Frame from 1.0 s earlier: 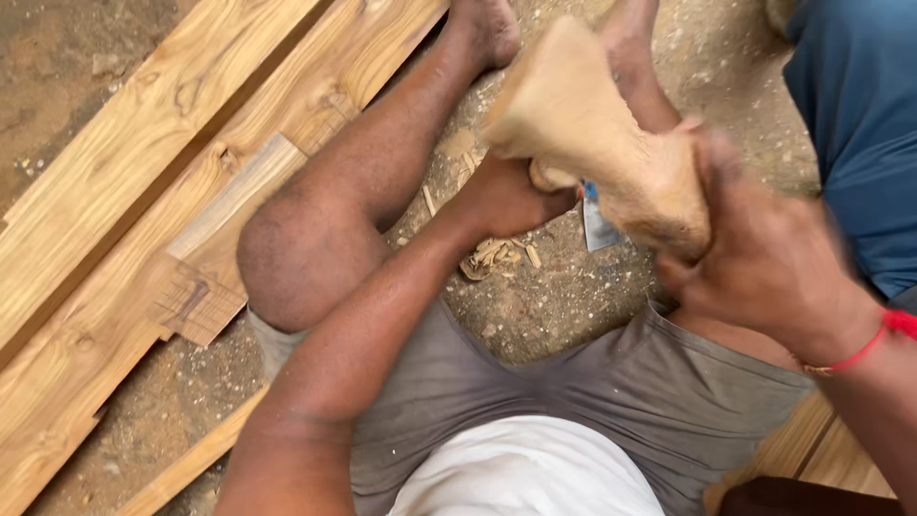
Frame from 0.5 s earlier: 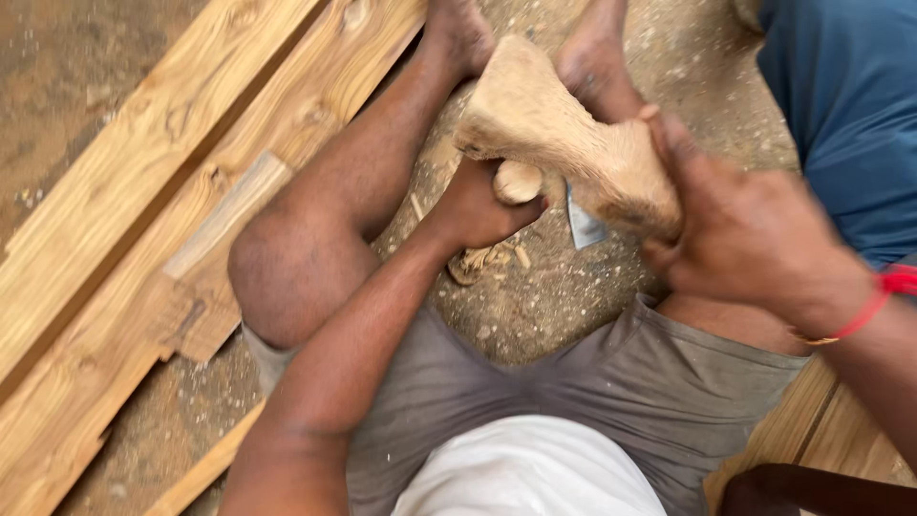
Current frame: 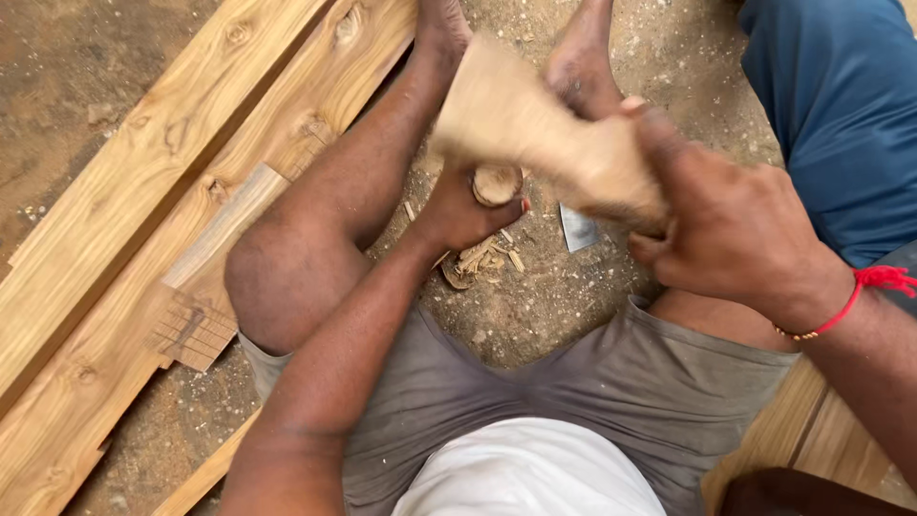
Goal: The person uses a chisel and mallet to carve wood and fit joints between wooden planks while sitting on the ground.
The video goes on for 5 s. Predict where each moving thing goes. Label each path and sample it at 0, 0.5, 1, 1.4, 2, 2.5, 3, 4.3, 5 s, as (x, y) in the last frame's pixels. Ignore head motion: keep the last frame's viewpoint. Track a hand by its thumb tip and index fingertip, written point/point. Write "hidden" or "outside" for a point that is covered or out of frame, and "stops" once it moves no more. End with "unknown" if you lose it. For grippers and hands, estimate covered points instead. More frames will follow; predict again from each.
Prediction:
wooden mallet: (609, 169) (602, 169) (606, 151) (566, 196) (574, 192) (599, 195) (573, 300) (570, 303) (582, 287)
narrow chisel with pale wooden handle: (494, 186) (486, 186) (494, 180) (478, 186) (454, 195) (432, 203) (426, 219) (480, 242) (526, 215)
left hand: (529, 199)/(514, 184) (519, 202)/(505, 192) (527, 201)/(514, 188) (522, 208)/(513, 185) (503, 218)/(498, 201) (494, 200)/(484, 196) (508, 179)/(485, 180) (524, 176)/(503, 165) (543, 185)/(535, 169)
right hand: (648, 241)/(664, 124) (634, 232)/(649, 112) (621, 224)/(643, 108) (612, 243)/(597, 139) (606, 245)/(580, 139) (606, 268)/(624, 170) (564, 320)/(556, 302) (556, 325)/(559, 302) (571, 310)/(571, 278)

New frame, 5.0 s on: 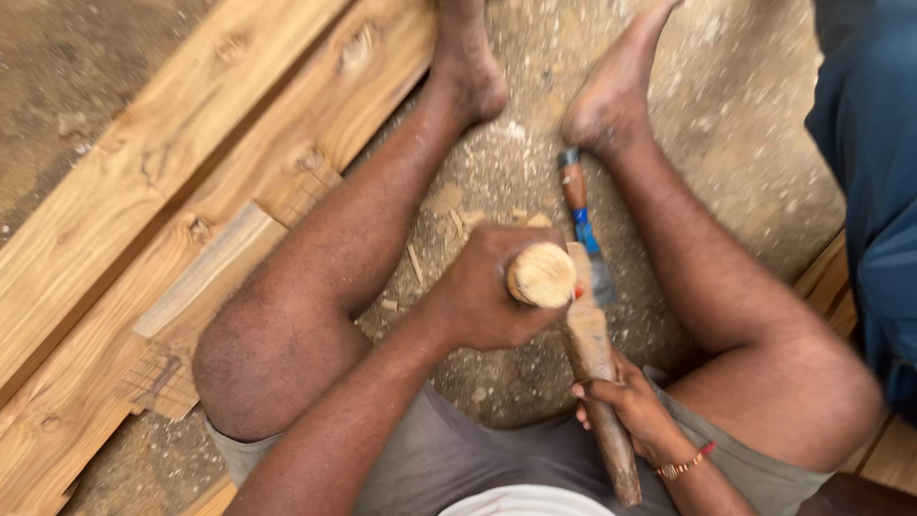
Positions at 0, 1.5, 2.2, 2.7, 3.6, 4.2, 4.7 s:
wooden mallet: (596, 365) (602, 287) (613, 318) (599, 409) (588, 421) stops
narrow chisel with pale wooden handle: (540, 277) (495, 270) (494, 278) (409, 268) (561, 234) stops
wide chisel with brown handle and blue neck: (583, 226) (583, 226) (583, 226) (583, 226) (587, 224) (583, 224) (571, 252)
left hand: (572, 300)/(565, 283) (546, 292)/(528, 260) (540, 298)/(530, 263) (498, 289)/(467, 298) (523, 197)/(506, 165) (609, 434)/(672, 291) (571, 225)/(548, 182)
right hand: (582, 389)/(583, 345) (661, 313)/(650, 220) (657, 347)/(650, 225) (588, 433)/(604, 356) (566, 249)/(564, 242) (571, 247)/(593, 218) (545, 254)/(564, 237)

